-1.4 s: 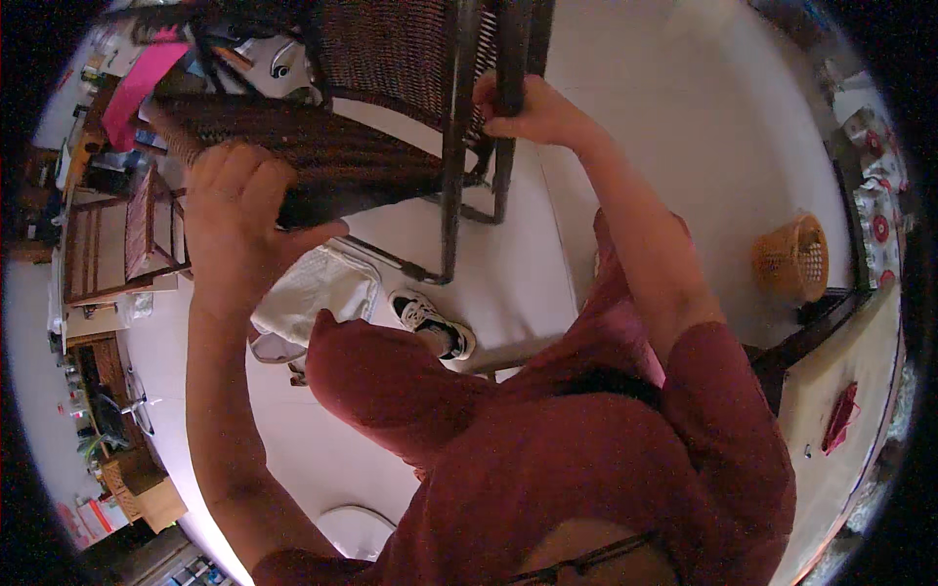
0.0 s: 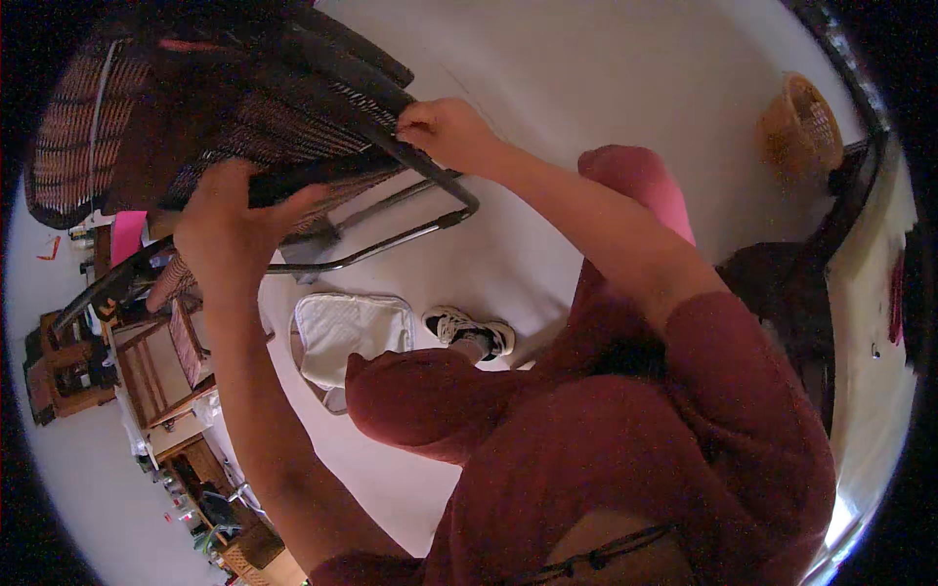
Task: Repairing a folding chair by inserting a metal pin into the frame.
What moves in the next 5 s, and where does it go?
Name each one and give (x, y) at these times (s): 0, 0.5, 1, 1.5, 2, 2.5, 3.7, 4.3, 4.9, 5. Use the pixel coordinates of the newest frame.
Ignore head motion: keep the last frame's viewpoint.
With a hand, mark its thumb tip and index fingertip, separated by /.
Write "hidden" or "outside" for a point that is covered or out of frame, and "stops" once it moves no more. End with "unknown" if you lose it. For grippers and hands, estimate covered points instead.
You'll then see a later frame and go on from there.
brown woven folding chair: (234, 132) (264, 130) (272, 122) (271, 117) (268, 108) (258, 116) (203, 117) (231, 106) (202, 159) (196, 159)
thin metal pin: hidden (399, 132) (393, 121) (387, 118) (387, 108) (388, 97) (386, 117) (366, 105) (380, 88) (413, 44)
left hand: (310, 190)/(251, 178) (306, 190)/(251, 173) (295, 181)/(242, 160) (286, 175)/(233, 154) (289, 172)/(237, 151) (272, 179)/(244, 144) (235, 102)/(183, 81) (238, 95)/(196, 88) (240, 175)/(196, 148) (237, 176)/(195, 152)
right hand: (403, 135)/(405, 131) (416, 130)/(411, 128) (412, 116)/(411, 118) (402, 112)/(403, 115) (395, 125)/(397, 126) (398, 94)/(404, 100) (400, 92)/(410, 108) (385, 84)/(400, 100) (408, 65)/(415, 84) (429, 36)/(430, 56)

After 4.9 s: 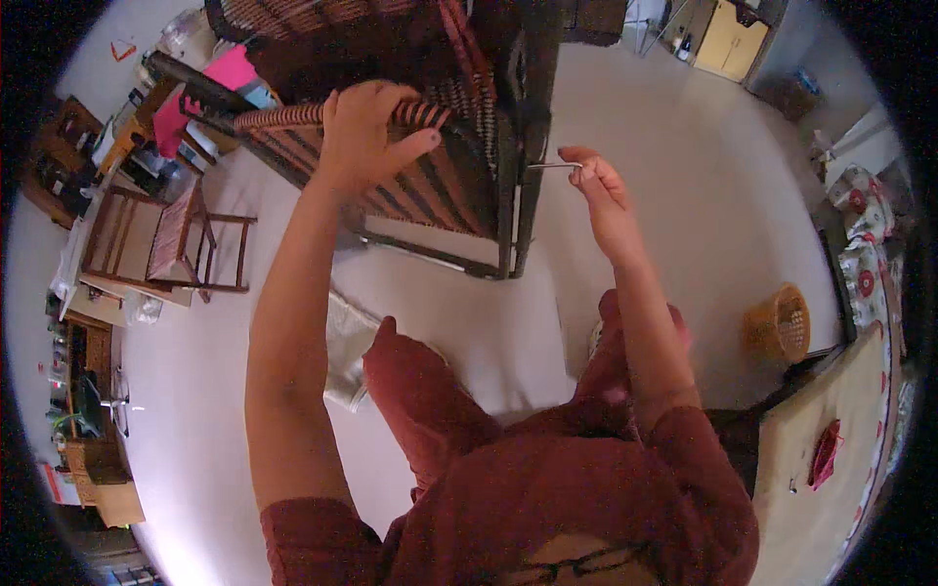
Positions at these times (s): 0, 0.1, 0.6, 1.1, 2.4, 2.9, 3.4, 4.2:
brown woven folding chair: (410, 103) (407, 99) (414, 116) (420, 118) (410, 58) (392, 37) (309, 109) (348, 63)
thin metal pin: (554, 166) (594, 157) (745, 256) (812, 479) hidden hidden hidden hidden
left hand: (429, 139)/(411, 90) (426, 138)/(408, 93) (384, 84)/(376, 59) (378, 78)/(371, 55) (479, 105)/(450, 75) (464, 120)/(444, 98) (337, 256)/(291, 291) (377, 158)/(390, 173)
right hand: (582, 166)/(573, 178) (606, 160)/(596, 170) (737, 280)/(740, 277) (806, 491)/(809, 488) outside outside outside outside

